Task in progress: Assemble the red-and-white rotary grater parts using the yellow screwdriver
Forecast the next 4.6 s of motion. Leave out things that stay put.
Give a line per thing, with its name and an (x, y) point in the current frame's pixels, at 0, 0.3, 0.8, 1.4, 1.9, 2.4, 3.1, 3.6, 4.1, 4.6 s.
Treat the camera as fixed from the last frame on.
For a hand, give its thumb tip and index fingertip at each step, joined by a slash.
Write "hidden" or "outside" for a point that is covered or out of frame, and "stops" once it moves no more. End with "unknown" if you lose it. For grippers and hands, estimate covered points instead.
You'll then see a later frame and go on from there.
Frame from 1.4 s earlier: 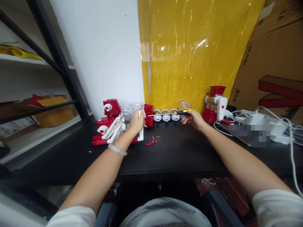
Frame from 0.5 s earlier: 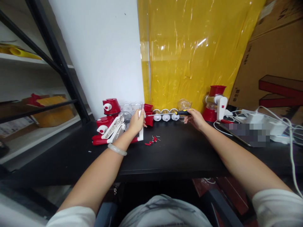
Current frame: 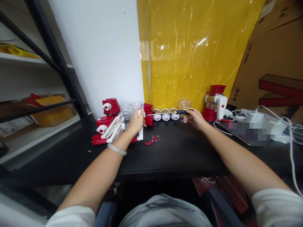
right hand: (185, 110)/(185, 112) (184, 109)/(185, 113) (184, 111)/(185, 113) (184, 110)/(185, 113) (183, 110)/(184, 114) (184, 109)/(185, 113) (193, 105)/(183, 111) (190, 107)/(187, 109) (191, 105)/(188, 108) (192, 108)/(185, 108)

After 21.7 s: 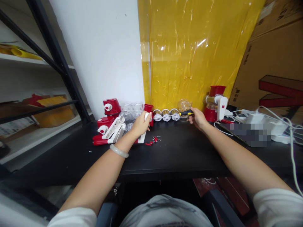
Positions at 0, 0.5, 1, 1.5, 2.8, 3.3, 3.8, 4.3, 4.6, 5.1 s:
right hand: (190, 107)/(191, 111) (189, 107)/(191, 114) (190, 108)/(189, 112) (191, 110)/(188, 110) (188, 110)/(187, 113) (188, 108)/(189, 113) (188, 108)/(191, 116) (190, 106)/(193, 117) (191, 107)/(189, 114) (190, 111)/(189, 113)

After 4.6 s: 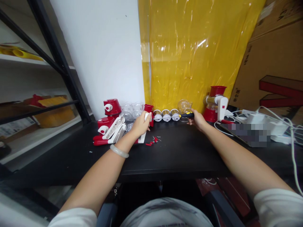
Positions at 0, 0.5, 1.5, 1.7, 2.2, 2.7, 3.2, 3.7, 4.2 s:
right hand: (191, 107)/(189, 114) (190, 111)/(189, 113) (185, 113)/(185, 118) (186, 112)/(187, 117) (187, 109)/(190, 117) (189, 111)/(188, 113) stops

